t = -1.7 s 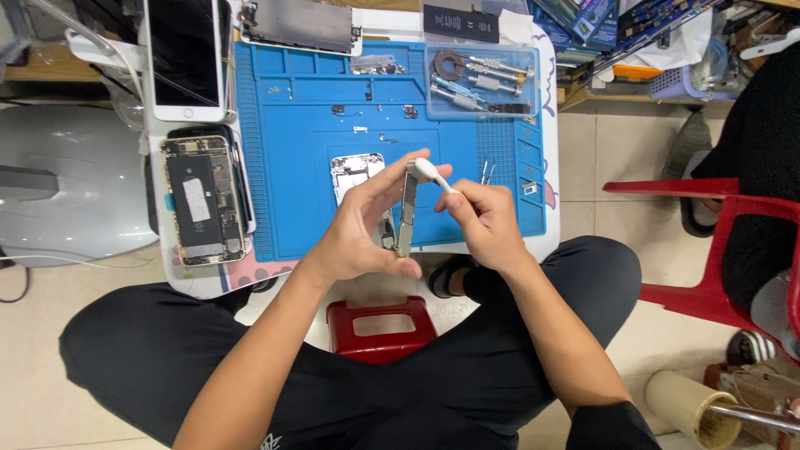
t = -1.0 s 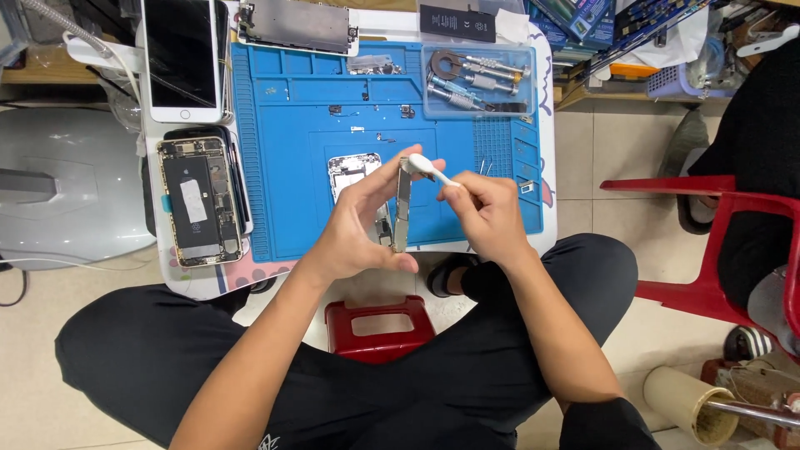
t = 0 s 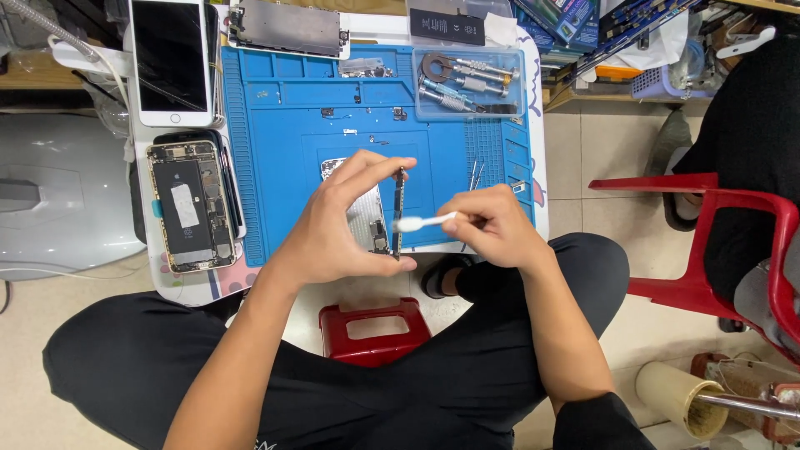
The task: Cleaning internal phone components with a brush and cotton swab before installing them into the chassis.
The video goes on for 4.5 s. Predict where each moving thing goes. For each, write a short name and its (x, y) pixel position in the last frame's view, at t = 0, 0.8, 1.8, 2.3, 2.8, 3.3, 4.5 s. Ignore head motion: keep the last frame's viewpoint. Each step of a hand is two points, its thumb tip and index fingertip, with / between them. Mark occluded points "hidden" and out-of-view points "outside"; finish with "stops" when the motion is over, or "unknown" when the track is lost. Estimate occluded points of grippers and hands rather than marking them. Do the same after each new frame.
white and orange toothbrush: (455, 217) (451, 199) (456, 198) (441, 202) (450, 198) (450, 232) (454, 191)
phone logic board: (399, 212) (395, 207) (402, 216) (404, 202) (415, 199) (392, 194) (414, 223)
left hand: (413, 272)/(417, 164) (409, 262)/(412, 157) (415, 272)/(416, 165) (395, 235)/(406, 158) (434, 248)/(393, 135) (420, 252)/(376, 126) (427, 285)/(409, 147)
right hand: (437, 217)/(439, 231) (440, 195)/(438, 215) (447, 195)/(442, 214) (412, 213)/(411, 210) (424, 209)/(442, 229) (444, 228)/(436, 252) (450, 186)/(446, 213)

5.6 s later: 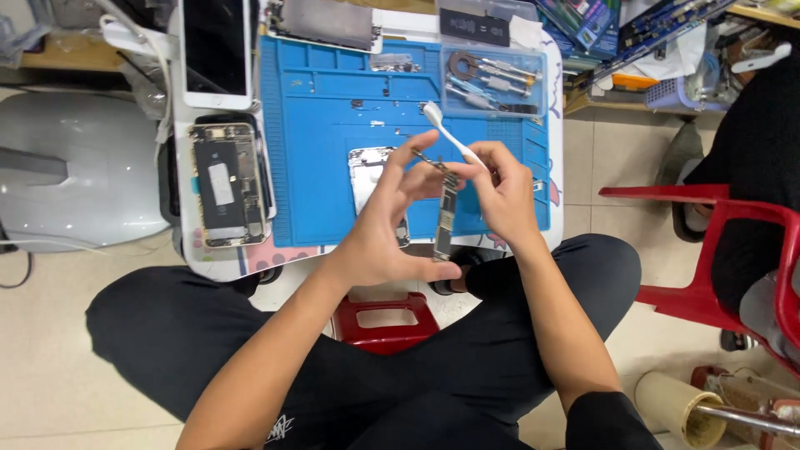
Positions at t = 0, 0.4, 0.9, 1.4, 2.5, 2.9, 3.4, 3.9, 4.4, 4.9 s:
white and orange toothbrush: (470, 155) (329, 125) (265, 89) (270, 117) stops
phone logic board: (446, 212) (339, 420) (331, 431) (368, 394) (461, 150) (449, 160) (464, 159) (451, 165) (431, 168) hidden
silver phone chassis: (374, 195) (374, 195) (374, 195) (374, 195) (374, 195) (379, 198) (402, 201) stops
left hand: (462, 266)/(437, 134) (213, 432)/(425, 237) outside/(406, 354) (212, 429)/(404, 320) (359, 173)/(356, 159) (373, 191)/(355, 152) (406, 192)/(391, 157) (410, 191)/(395, 159) (419, 177)/(413, 152) (364, 152)/(379, 140)
right hand: (468, 159)/(461, 160) (324, 139)/(327, 122) (276, 122)/(267, 87) (382, 158)/(361, 138) (463, 146)/(469, 114) (451, 156)/(456, 126) (469, 148)/(474, 124) (457, 156)/(455, 132) (436, 171)/(441, 146) (491, 168)/(508, 189)

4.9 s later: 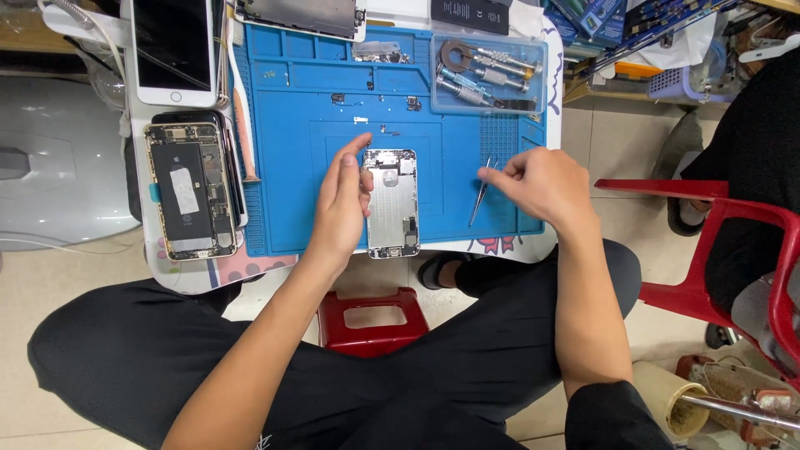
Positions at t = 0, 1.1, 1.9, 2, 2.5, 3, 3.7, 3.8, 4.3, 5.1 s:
phone logic board: hidden (342, 149) (382, 183) (386, 186) (350, 165) (362, 186) stops
curved metal tweezers: (481, 191) (414, 131) (411, 140) (411, 141) (452, 134) (460, 153) (438, 148) (440, 150) (435, 157) (430, 161)
left hand: (346, 157)/(364, 140) (357, 154)/(333, 128) (369, 154)/(402, 154) (375, 158)/(405, 155) (373, 152)/(386, 152) (381, 169)/(389, 154) (371, 173)/(377, 141) (370, 172)/(378, 141) (379, 173)/(380, 142) (380, 169)/(381, 147)
right hand: (486, 170)/(504, 192) (420, 129)/(413, 129) (424, 140)/(411, 139) (423, 142)/(410, 139) (452, 135)/(439, 132) (424, 153)/(425, 157) (409, 155)/(409, 161) (405, 155)/(406, 161) (397, 158)/(399, 162) (394, 161)/(397, 167)

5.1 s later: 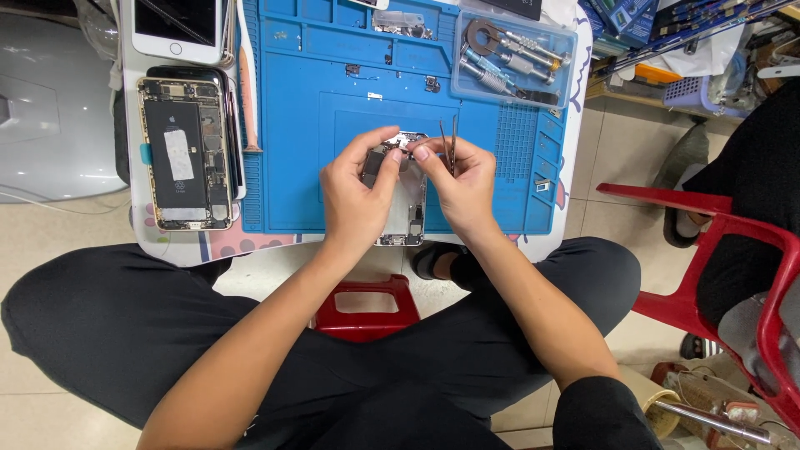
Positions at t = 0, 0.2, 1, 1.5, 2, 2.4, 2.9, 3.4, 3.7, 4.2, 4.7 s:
phone logic board: (374, 165) (374, 166) (374, 165) (375, 165) (378, 166) (383, 169) (389, 172) (383, 169) stops
curved metal tweezers: (449, 150) (448, 150) (449, 150) (451, 142) (478, 139) (456, 167) (451, 173) (457, 162) (463, 152) (462, 143) (461, 145)
left hand: (394, 153)/(398, 129) (395, 154)/(400, 134) (393, 154)/(401, 139) (396, 153)/(405, 140) (400, 154)/(410, 144) (407, 162)/(417, 150) (411, 165)/(420, 148) (407, 159)/(413, 140) stops
right hand: (410, 145)/(412, 152) (410, 146)/(412, 152) (413, 147)/(417, 153) (416, 147)/(421, 153) (433, 146)/(442, 137) (424, 174)/(420, 157) (427, 167)/(419, 160) (428, 163)/(428, 151) (425, 161)/(431, 157) stops

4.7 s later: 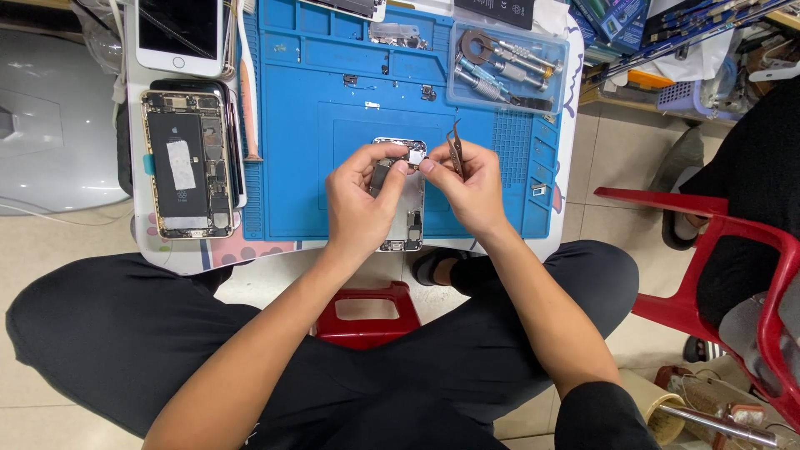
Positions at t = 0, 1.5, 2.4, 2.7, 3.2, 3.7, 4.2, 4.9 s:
curved metal tweezers: (456, 153) (445, 163) (443, 169) (446, 166) (446, 166) (444, 166) (443, 167) (446, 156)

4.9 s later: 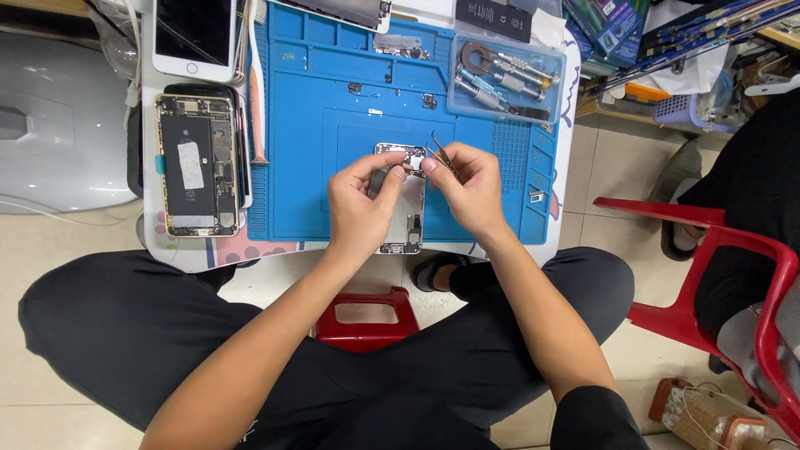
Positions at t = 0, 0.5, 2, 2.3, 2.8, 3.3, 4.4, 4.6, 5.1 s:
phone logic board: (378, 181) (378, 181) (373, 173) (378, 167) (390, 168) (408, 198) (426, 172) (424, 173) (425, 181)
curved metal tweezers: (445, 159) (435, 193) (570, 171) (549, 143) (515, 164) (483, 187) (483, 187) (483, 187) hidden
left hand: (399, 167)/(406, 150) (400, 172)/(409, 159) (402, 167)/(404, 146) (398, 164)/(396, 143) (403, 171)/(402, 147) (406, 198)/(412, 173) (394, 177)/(388, 151) (392, 166)/(387, 154) (388, 159)/(386, 160)
right hand: (422, 157)/(426, 171) (412, 177)/(412, 168) (552, 177)/(525, 186) (538, 152)/(516, 156) (489, 168)/(488, 164) (425, 186)/(415, 166) (437, 136)/(431, 132) (437, 139)/(431, 134) (436, 147)/(430, 142)

